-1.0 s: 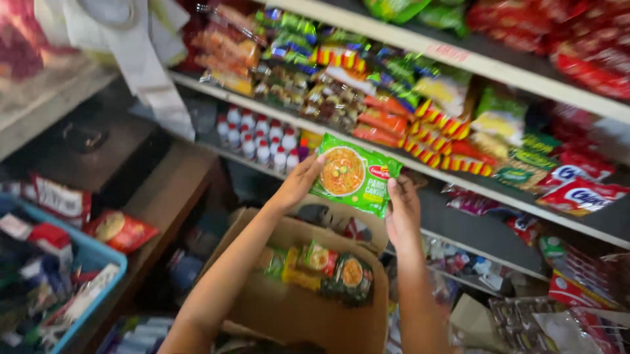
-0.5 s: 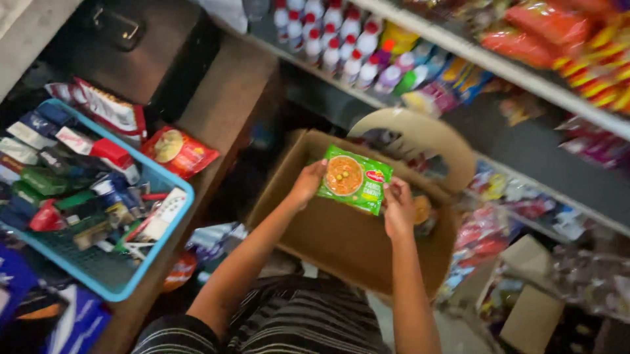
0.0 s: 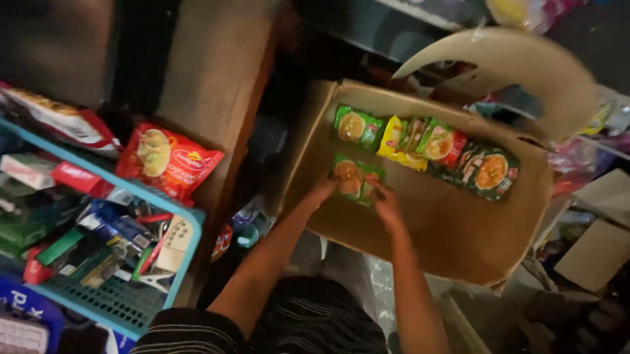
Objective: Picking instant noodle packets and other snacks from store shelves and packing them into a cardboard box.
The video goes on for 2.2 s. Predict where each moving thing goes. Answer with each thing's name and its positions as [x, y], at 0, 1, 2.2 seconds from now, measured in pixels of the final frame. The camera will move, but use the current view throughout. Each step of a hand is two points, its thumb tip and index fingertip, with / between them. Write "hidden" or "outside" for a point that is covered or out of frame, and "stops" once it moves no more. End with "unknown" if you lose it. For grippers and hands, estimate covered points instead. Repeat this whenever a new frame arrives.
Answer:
green instant noodle packet: [356, 181] [370, 114] [380, 335]
left hand: [343, 172]/[342, 170] [360, 135]/[356, 110] unknown
right hand: [369, 195]/[367, 179] [366, 152]/[367, 126] unknown

